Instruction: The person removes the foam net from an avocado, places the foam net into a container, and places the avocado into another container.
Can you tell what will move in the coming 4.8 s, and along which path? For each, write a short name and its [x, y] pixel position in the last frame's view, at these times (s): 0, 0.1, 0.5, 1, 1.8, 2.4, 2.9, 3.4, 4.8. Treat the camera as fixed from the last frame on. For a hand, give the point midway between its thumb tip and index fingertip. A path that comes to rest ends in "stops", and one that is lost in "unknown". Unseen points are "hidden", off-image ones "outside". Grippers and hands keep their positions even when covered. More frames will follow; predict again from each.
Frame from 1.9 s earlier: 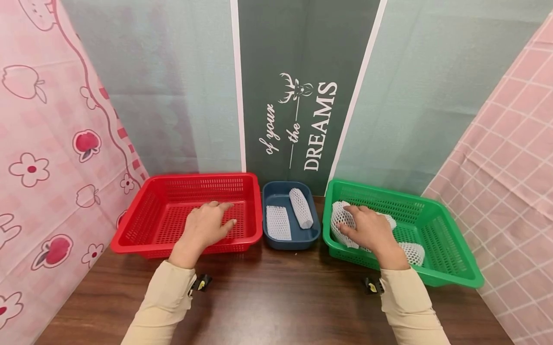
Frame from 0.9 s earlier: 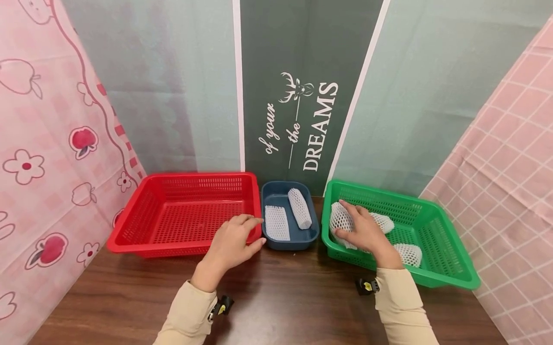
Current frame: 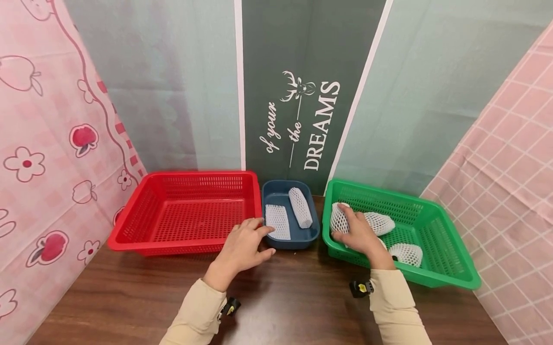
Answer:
white foam net: [340, 218] [341, 218] [346, 211] [341, 215] [325, 221] [310, 233] [299, 245] [286, 258] [282, 259]
dark green avocado: [340, 219] [341, 219] [346, 213] [342, 217] [326, 223] [312, 235] [300, 246] [287, 260] [284, 260]
left hand: [278, 242] [278, 242] [267, 230] [266, 233] [265, 246] [268, 258] [267, 264] [262, 267] [259, 266]
right hand: [344, 219] [346, 218] [355, 213] [349, 216] [331, 223] [315, 236] [306, 250] [296, 264] [292, 265]

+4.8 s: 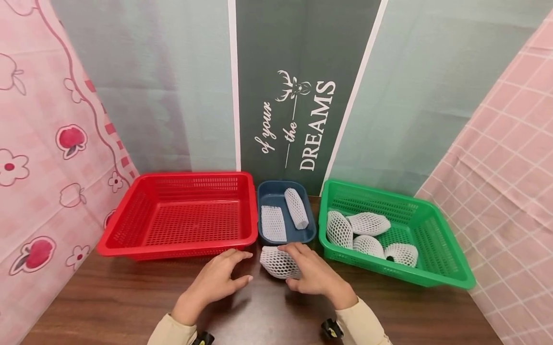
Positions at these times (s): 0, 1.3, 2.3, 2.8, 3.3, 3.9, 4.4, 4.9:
left hand: [255, 269] [262, 267] [272, 271] [273, 271] [273, 272] [272, 269] stops
right hand: [289, 267] [306, 266] [309, 264] [309, 264] [309, 266] [314, 268] [316, 269] [309, 263]

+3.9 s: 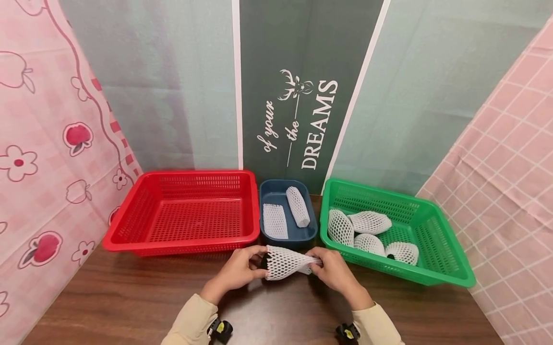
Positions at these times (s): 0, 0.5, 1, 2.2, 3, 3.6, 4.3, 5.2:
white foam net: [287, 263] [289, 264] [288, 261] [286, 262] [298, 263] [305, 255] [302, 230] [293, 218]
dark green avocado: [277, 263] [274, 264] [273, 260] [271, 260] [261, 266] [259, 266] [258, 261] [248, 255]
left hand: [274, 266] [270, 267] [271, 265] [272, 268] [261, 273] [255, 275] [248, 270] [239, 266]
right hand: [315, 265] [317, 267] [310, 261] [301, 263] [314, 264] [318, 252] [314, 224] [305, 207]

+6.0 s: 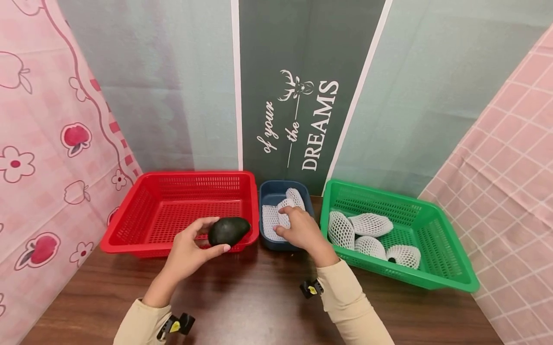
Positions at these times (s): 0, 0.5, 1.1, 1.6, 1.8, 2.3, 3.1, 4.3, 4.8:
dark green avocado: [229, 231] [230, 232] [220, 204] stops
left hand: [227, 236] [224, 223] [234, 231] [247, 236] [253, 238] [268, 240] [286, 251] [295, 273] [290, 272]
right hand: [281, 221] [272, 226] [284, 229] [302, 228] [309, 226] [326, 221] [343, 227] [339, 232] [339, 230]

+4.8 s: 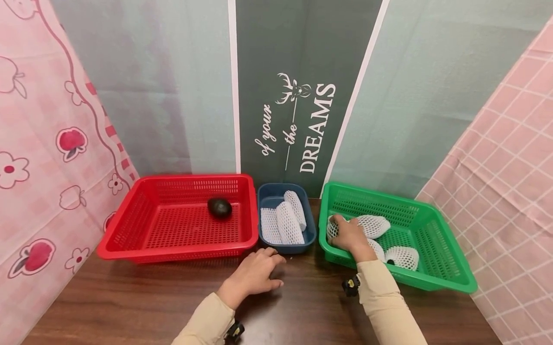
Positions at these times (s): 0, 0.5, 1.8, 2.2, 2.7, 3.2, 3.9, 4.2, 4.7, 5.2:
white foam net: [335, 229] [339, 219] [344, 226] [339, 225] [325, 229] [310, 243] [289, 264] [286, 264] [287, 265] [291, 266]
dark green avocado: [335, 229] [340, 219] [345, 225] [342, 226] [326, 230] [311, 244] [291, 265] [288, 265] [288, 266] [292, 267]
left hand: [289, 275] [292, 264] [284, 263] [276, 266] [268, 270] [264, 276] [259, 273] [255, 273] stops
right hand: [337, 232] [343, 219] [355, 219] [351, 223] [336, 232] [321, 246] [301, 266] [298, 268] [300, 267] [307, 267]

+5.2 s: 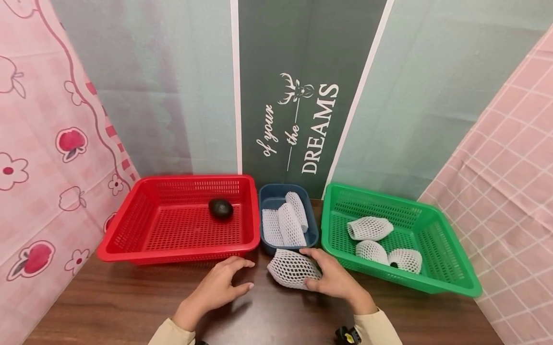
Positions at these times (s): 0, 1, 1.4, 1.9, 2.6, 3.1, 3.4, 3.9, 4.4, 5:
white foam net: [293, 269] [291, 269] [292, 272] [292, 274] [292, 271] [294, 274] [293, 274] [291, 274] [295, 275] [305, 274]
dark green avocado: [295, 270] [292, 269] [291, 272] [288, 273] [282, 271] [278, 273] [279, 273] [278, 273] [273, 274] [261, 273]
left hand: [257, 279] [274, 275] [278, 279] [281, 276] [277, 276] [278, 280] [278, 275] [285, 277] [279, 280] [265, 280]
right hand: [309, 270] [314, 268] [316, 272] [316, 273] [318, 271] [319, 274] [313, 270] [304, 273] [309, 274] [322, 274]

